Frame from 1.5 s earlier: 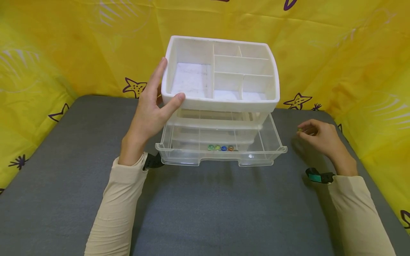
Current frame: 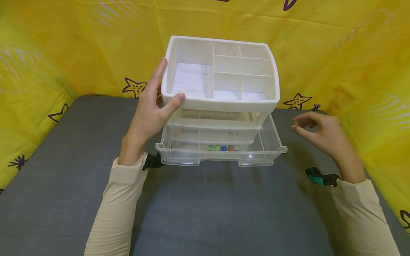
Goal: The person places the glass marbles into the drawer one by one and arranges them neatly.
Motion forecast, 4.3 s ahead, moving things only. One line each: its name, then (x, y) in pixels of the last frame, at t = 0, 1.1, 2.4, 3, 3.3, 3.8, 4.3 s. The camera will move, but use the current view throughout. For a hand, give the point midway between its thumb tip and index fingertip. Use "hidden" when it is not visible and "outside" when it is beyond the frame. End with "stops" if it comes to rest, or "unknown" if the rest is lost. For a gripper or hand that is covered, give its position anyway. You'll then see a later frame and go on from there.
yellow-green glass marble: (295, 124) (292, 120) (272, 129) (255, 133) (250, 134) (244, 138) (240, 143)
right hand: (292, 126) (290, 125) (266, 134) (253, 139) (247, 140) (241, 144) (236, 146)

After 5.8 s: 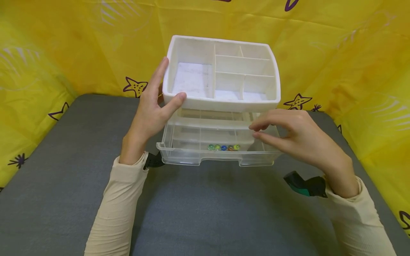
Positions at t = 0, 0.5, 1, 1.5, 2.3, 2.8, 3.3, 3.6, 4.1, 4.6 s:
right hand: (253, 137) (266, 133) (277, 134) (284, 133) (294, 128) (298, 125) (303, 125) (304, 126) (307, 129) (308, 132)

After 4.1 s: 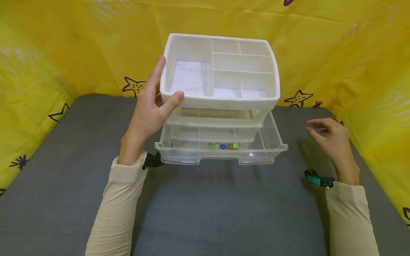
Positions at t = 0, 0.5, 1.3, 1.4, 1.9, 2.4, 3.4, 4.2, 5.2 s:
right hand: (308, 126) (309, 129) (312, 136) (312, 137) (310, 140) (310, 142) (306, 136) (304, 132) (300, 127)

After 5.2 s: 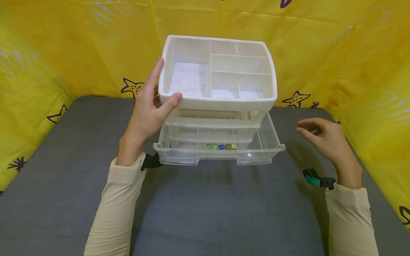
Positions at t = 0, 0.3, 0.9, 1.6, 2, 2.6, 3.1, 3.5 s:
right hand: (298, 128) (296, 127) (292, 127) (289, 128) (287, 129) (282, 127) (279, 130) (277, 131)

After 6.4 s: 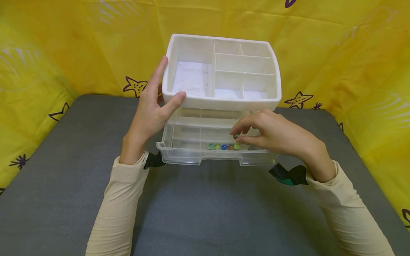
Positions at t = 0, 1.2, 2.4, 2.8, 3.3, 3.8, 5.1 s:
clear amber glass marble: (236, 137) (216, 141) stops
right hand: (233, 140) (238, 140) (235, 175) (220, 187) (211, 186) (206, 176) (208, 152)

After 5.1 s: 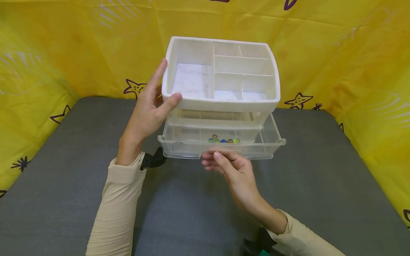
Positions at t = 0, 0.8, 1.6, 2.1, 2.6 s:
clear plastic drawer: (221, 136) (221, 126) (220, 119) stops
right hand: (208, 153) (207, 136) (205, 124) (207, 121) (209, 126)

